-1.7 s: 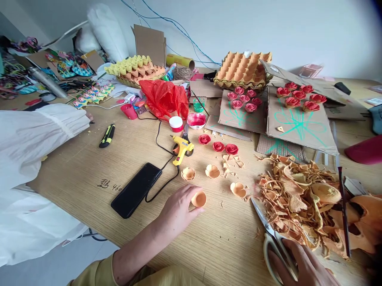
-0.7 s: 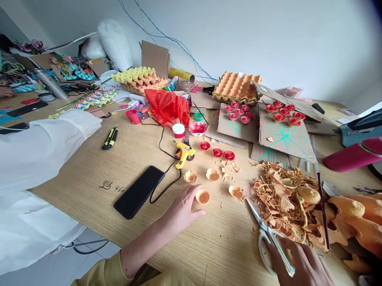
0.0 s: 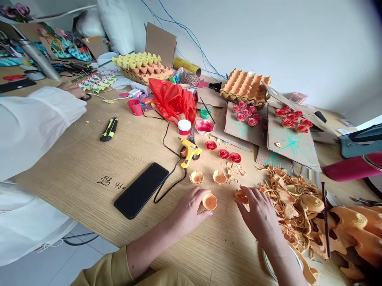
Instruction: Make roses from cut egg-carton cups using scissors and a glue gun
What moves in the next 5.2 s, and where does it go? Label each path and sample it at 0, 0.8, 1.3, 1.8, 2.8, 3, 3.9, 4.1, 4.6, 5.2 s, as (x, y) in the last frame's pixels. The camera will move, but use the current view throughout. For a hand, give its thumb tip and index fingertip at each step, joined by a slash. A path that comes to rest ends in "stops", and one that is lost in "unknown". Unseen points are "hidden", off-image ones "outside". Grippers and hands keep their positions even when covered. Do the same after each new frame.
round orange egg-carton cup: (209, 202) (218, 210) (244, 195) (253, 198) (248, 195) (250, 190) (251, 187) stops
petal-cut orange egg-carton cup: (241, 195) (229, 216) (224, 216) (225, 216) (224, 210) (222, 209) (224, 207) stops
left hand: (209, 211)/(214, 195) (215, 217)/(222, 200) (214, 214)/(219, 196) (223, 226)/(231, 210) (222, 218)/(229, 204) (222, 218)/(227, 203) (221, 212)/(231, 200) (220, 211)/(231, 198) (223, 211)/(231, 203) (222, 210)/(230, 203)
right hand: (237, 197)/(240, 188) (224, 213)/(223, 213) (248, 194)/(249, 199) (259, 195)/(259, 201) (254, 192)/(254, 197) (256, 189)/(255, 192) (330, 236)/(327, 237) (338, 234)/(335, 236) (311, 253)/(310, 259) (301, 239)/(298, 242)

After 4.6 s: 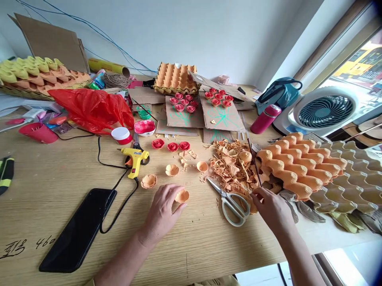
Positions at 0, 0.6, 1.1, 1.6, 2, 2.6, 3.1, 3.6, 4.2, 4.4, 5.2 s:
white-handled scissors: (227, 197) (227, 197) (227, 197) (227, 197) (225, 198) (233, 213) (231, 197) (229, 205) (221, 181) (222, 180) hidden
thin wooden stick: hidden hidden (262, 200) (212, 214) (166, 196) (162, 195) (164, 193) (165, 195) (167, 196) (170, 201) (201, 192)
left hand: (182, 200)/(186, 189) (182, 200)/(185, 190) (180, 198)/(184, 188) (212, 224)/(215, 207) (175, 191)/(182, 208) (172, 189)/(179, 201) (173, 189)/(181, 201) (174, 191)/(182, 202) (175, 193)/(184, 206) (178, 197)/(187, 212) (184, 202)/(198, 219)
right hand: (252, 193)/(254, 197) (246, 187)/(246, 190) (274, 206)/(275, 212) (239, 246)/(242, 257) (232, 204)/(231, 202) (238, 228)/(238, 218) (232, 208)/(235, 206) (231, 214)/(233, 211) (224, 190)/(227, 188) (224, 188)/(226, 184) (211, 169)/(207, 171)

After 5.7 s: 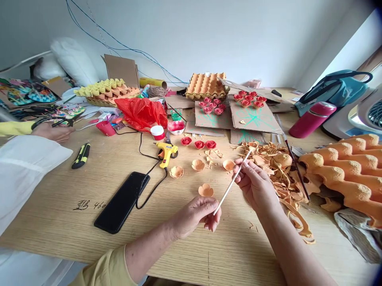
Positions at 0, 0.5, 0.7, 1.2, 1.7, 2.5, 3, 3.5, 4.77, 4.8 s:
petal-cut orange egg-carton cup: (206, 191) (206, 191) (206, 191) (205, 192) (207, 190) (202, 184) (204, 186) (204, 189) (206, 191) (206, 191)
thin wooden stick: (232, 183) (288, 160) (293, 196) (294, 202) (297, 201) (233, 189) (232, 196) (236, 196) (243, 197) (243, 198)
left hand: (221, 201)/(215, 223) (216, 194)/(210, 201) (215, 198)/(208, 179) (209, 199)/(211, 187) (209, 198)/(215, 182) (208, 193)/(210, 176) (210, 194)/(213, 181) (210, 196)/(212, 184) (208, 186)/(213, 187) (208, 187)/(213, 186)
right hand: (243, 162)/(236, 163) (281, 159)/(272, 155) (248, 177)/(256, 184) (250, 185)/(253, 190) (249, 174)/(251, 184) (220, 184)/(216, 187) (218, 191)/(215, 190) (218, 190)/(211, 187) stops

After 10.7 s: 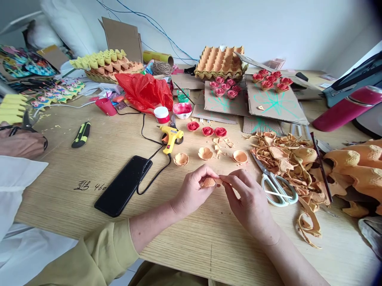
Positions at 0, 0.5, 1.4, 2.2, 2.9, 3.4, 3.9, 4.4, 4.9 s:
petal-cut orange egg-carton cup: (208, 183) (208, 182) (211, 182) (210, 174) (213, 177) stops
left hand: (218, 184)/(217, 181) (215, 182)/(217, 180) (213, 182)/(218, 181) (210, 174)/(220, 168) (219, 178)/(221, 172) (211, 177)/(219, 174) (218, 179)/(218, 177) (219, 177)/(219, 175) (219, 177)/(219, 180)

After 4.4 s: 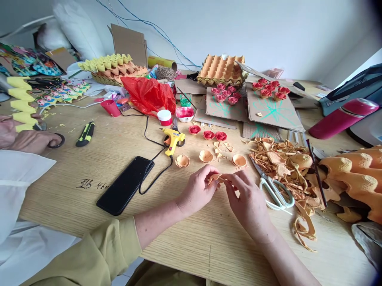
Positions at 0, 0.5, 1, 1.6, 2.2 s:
left hand: (219, 179)/(219, 177) (219, 179)/(219, 182) stops

